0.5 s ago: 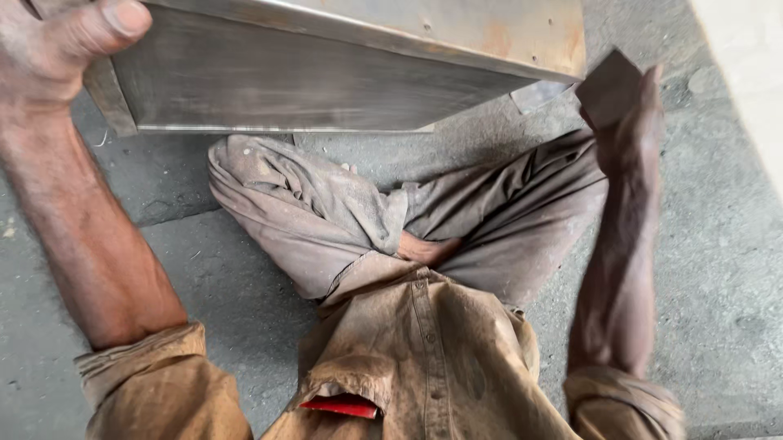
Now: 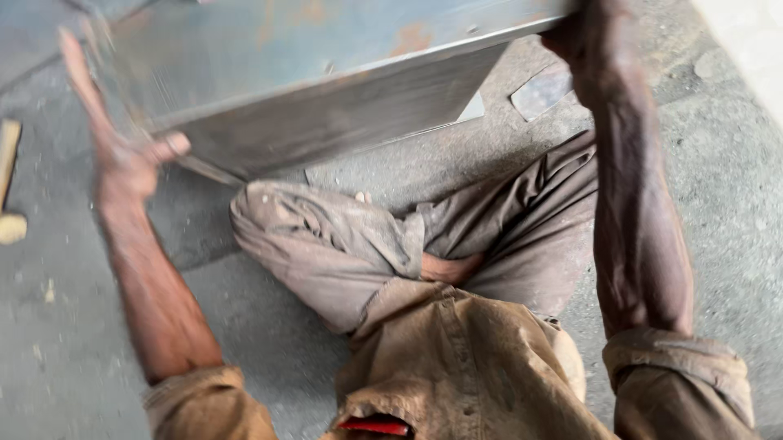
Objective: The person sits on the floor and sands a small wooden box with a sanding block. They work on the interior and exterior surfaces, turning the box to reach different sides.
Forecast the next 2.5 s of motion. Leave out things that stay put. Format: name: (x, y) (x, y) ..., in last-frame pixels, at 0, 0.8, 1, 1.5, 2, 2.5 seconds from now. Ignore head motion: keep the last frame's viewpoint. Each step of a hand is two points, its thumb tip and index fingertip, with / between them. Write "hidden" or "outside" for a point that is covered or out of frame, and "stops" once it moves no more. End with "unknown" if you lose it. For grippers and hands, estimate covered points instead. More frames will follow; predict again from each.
rust-stained grey box: (318, 76) (336, 95) (341, 86) (334, 85) (344, 94) (340, 95)
dark sanding block: (566, 29) (492, 110) (449, 111) (425, 92) (455, 92) (422, 95)
left hand: (194, 152)/(75, 65) (350, 170)/(305, 50) (367, 126)/(330, 16) (347, 120)/(318, 17) (352, 127)/(316, 23) (346, 133)/(313, 33)
right hand: outside (492, 132)/(498, 98) (438, 134)/(449, 86) (433, 107)/(444, 82) (451, 109)/(437, 69) (429, 78)/(424, 80)

